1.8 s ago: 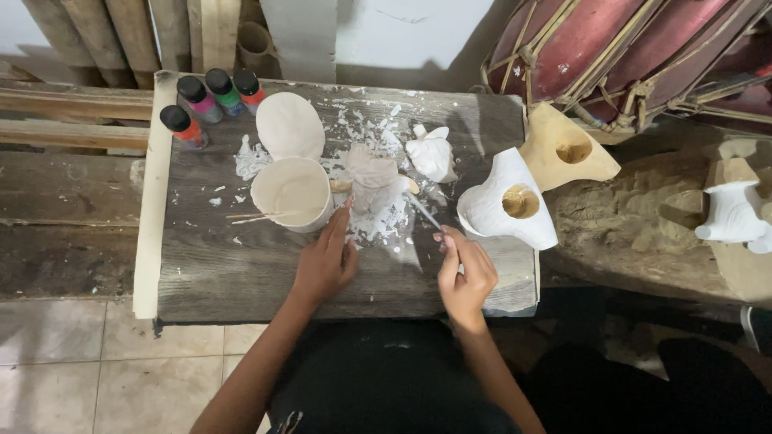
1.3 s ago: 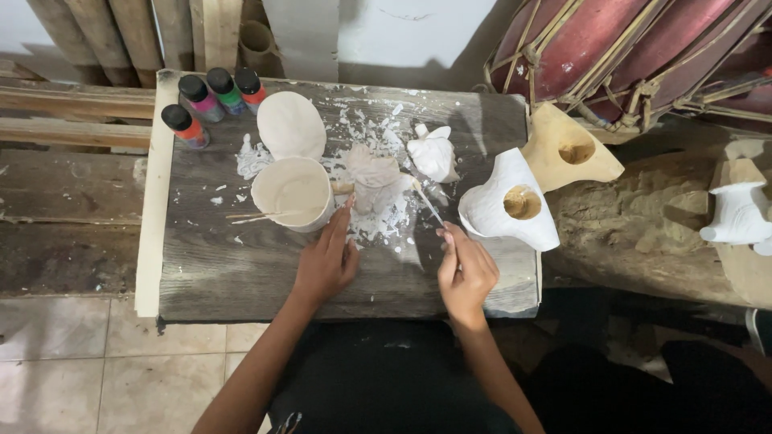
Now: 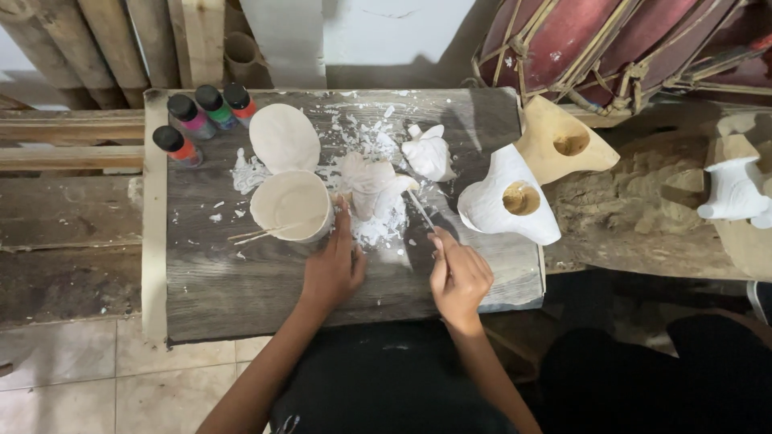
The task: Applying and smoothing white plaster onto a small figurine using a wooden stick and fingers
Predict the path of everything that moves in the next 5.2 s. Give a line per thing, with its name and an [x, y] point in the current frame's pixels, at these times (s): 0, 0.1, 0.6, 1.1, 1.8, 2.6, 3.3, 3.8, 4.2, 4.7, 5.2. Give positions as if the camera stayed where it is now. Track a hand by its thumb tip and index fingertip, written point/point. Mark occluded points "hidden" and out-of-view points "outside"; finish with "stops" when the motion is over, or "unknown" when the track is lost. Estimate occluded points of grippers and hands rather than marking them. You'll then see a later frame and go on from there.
thin white-handled brush: [422, 213] [426, 211] [424, 205] [417, 202] [408, 205] [409, 207] [416, 206] [396, 220] [304, 206] [333, 204] [360, 203]
left hand: [357, 248]/[346, 203] [356, 249]/[347, 210] [358, 250]/[350, 204] [361, 249]/[354, 208] [360, 251]/[352, 208] [366, 256]/[348, 212] [380, 260]/[353, 214] [368, 276]/[356, 237] [351, 277]/[353, 244] [341, 273]/[349, 246] [335, 270]/[349, 244]
right hand: [440, 238]/[434, 232] [444, 236]/[437, 230] [443, 231]/[436, 225] [434, 224]/[427, 221] [436, 229]/[425, 226] [439, 226]/[427, 220] [443, 221]/[432, 214] [450, 229]/[431, 225] [301, 199]/[309, 198] [302, 202]/[313, 206] [419, 187]/[400, 194]

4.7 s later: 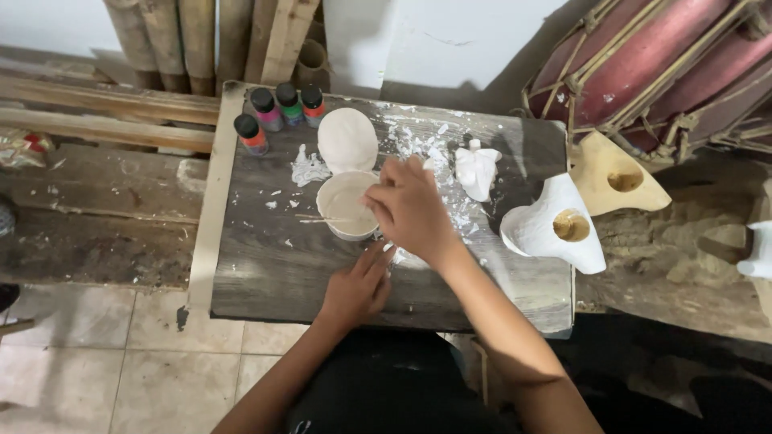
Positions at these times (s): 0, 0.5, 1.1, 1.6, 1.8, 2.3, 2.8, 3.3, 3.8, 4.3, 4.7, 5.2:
thin white-handled brush: [399, 204] [424, 207] [448, 228] [443, 229] [439, 235] [449, 227] [448, 235] [460, 230] [457, 236] [451, 234] [449, 238] [448, 239]
right hand: [366, 199]/[374, 205] [484, 200]/[463, 203] [499, 230]/[480, 232] [485, 231]/[466, 233] [487, 235]/[469, 238] [495, 231]/[475, 233] [495, 236]/[477, 240] [494, 236]/[477, 238] [484, 243]/[470, 246] [478, 247]/[466, 249] [473, 247]/[462, 248] [470, 251]/[460, 252]

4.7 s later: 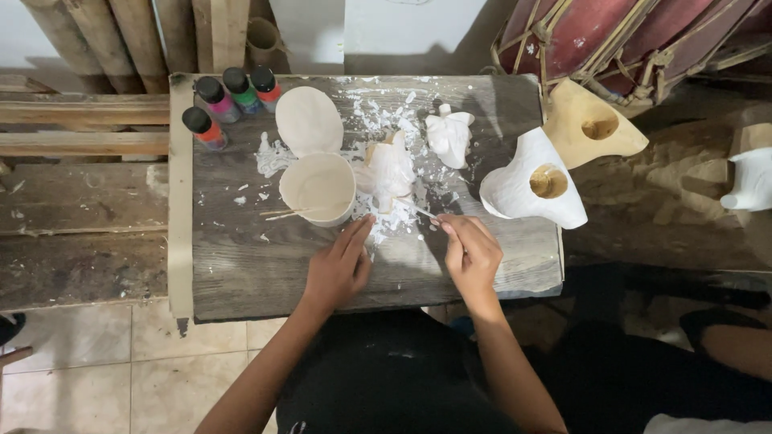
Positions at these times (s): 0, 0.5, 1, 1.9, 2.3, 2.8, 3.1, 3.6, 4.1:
thin white-handled brush: [422, 212] [420, 214] [423, 212] [425, 214] [382, 198] [330, 178] [419, 184] [425, 201] [427, 203]
right hand: [447, 219]/[437, 221] [444, 223]/[434, 226] [447, 223]/[437, 224] [464, 224]/[445, 228] [326, 181]/[320, 183] [352, 162]/[339, 166] [488, 172]/[464, 180] [475, 196]/[457, 202] [474, 202]/[457, 204]

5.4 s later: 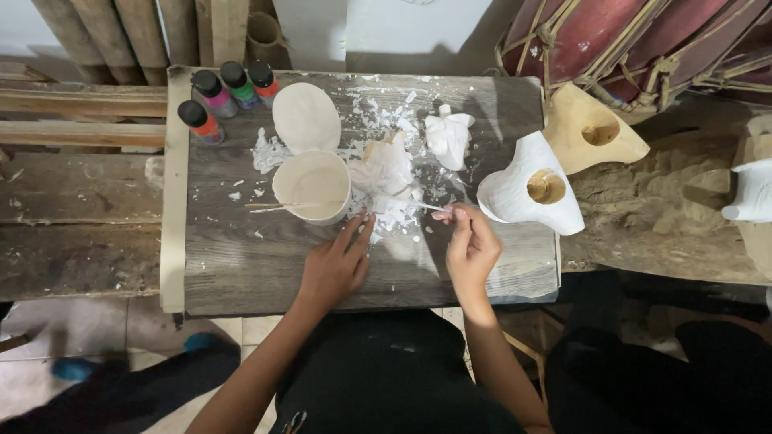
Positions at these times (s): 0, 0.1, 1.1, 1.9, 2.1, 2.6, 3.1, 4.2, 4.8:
thin white-handled brush: [425, 206] [425, 205] [424, 217] [321, 184] [343, 184] [393, 186] [429, 214] [420, 211] [406, 204]
right hand: [467, 210]/[449, 212] [466, 210]/[449, 212] [447, 234]/[438, 234] [332, 182]/[330, 180] [307, 187]/[316, 195] [452, 175]/[437, 173] [470, 224]/[453, 226] [446, 221]/[437, 223] [427, 211]/[416, 215]

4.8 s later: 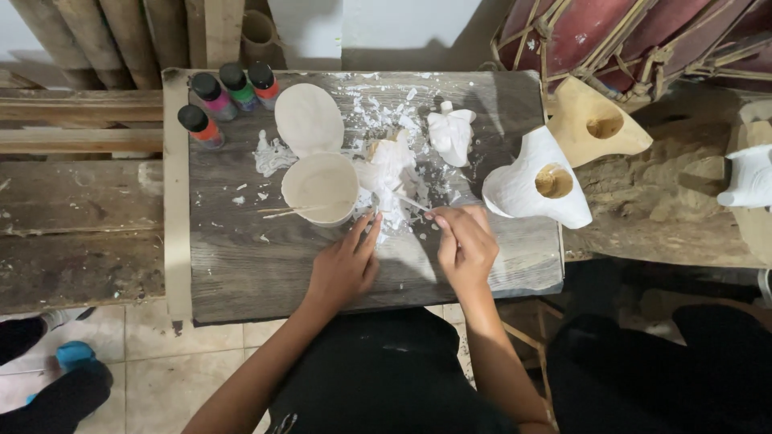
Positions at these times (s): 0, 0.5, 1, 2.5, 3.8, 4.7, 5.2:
thin white-handled brush: [416, 205] [420, 210] [415, 203] [395, 139] [321, 182] [379, 130] [379, 136]
right hand: [437, 211]/[426, 216] [443, 217]/[432, 219] [444, 208]/[433, 213] [412, 123]/[410, 135] [342, 170]/[327, 178] [407, 119]/[402, 125] [398, 129]/[392, 138]

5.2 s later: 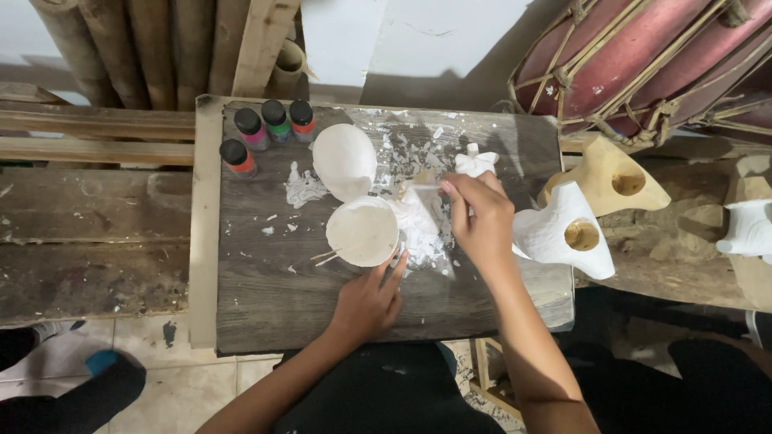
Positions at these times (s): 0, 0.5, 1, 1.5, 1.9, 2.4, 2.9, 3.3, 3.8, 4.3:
thin white-handled brush: [426, 187] [416, 196] [423, 189] [444, 176] [455, 187] [454, 193] [454, 197] [451, 194] [473, 195] [461, 228]
right hand: [445, 182]/[438, 189] [431, 190]/[427, 195] [439, 180]/[433, 187] [472, 164]/[461, 174] [484, 179]/[471, 187] [481, 182]/[469, 191] [479, 187]/[465, 194] [471, 182]/[461, 192] [504, 185]/[487, 196] [492, 215]/[480, 222]

